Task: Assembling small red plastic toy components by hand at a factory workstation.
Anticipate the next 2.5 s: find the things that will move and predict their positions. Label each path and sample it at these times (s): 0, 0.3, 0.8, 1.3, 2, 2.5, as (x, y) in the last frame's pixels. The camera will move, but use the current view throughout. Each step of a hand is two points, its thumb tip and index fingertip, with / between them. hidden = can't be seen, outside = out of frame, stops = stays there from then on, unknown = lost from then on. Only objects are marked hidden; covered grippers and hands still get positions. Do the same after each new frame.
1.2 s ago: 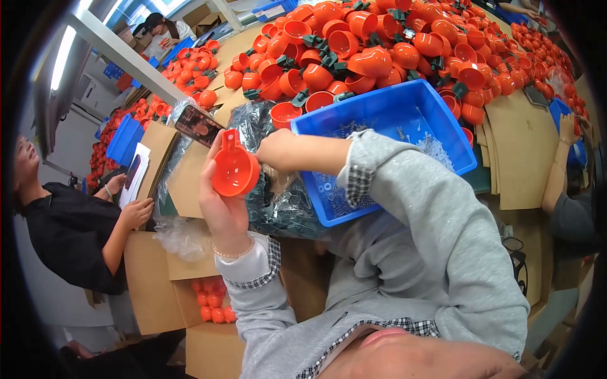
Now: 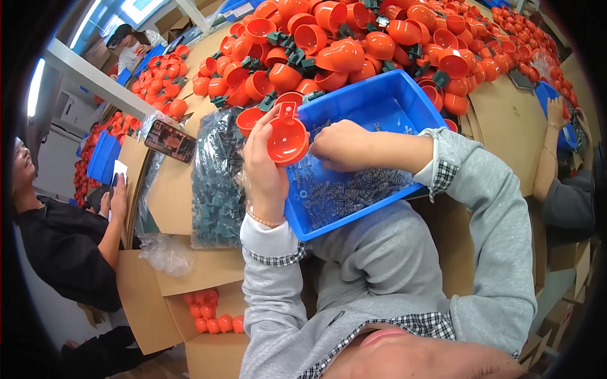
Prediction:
dark green plastic clip: hidden (341, 83) (334, 99) (335, 90) (313, 103) (311, 105)
small clear plastic ring: hidden (310, 97) (308, 112) (311, 112) hidden hidden
left hand: (265, 127)/(278, 108) (269, 124)/(286, 108) (278, 124)/(298, 112) (277, 123)/(298, 112) (271, 125)/(291, 118) (268, 126)/(288, 117)
right hand: (328, 162)/(327, 155) (322, 99)/(318, 92) (316, 113)/(306, 103) (329, 112)/(319, 106) (325, 117)/(303, 100) (325, 119)/(301, 103)

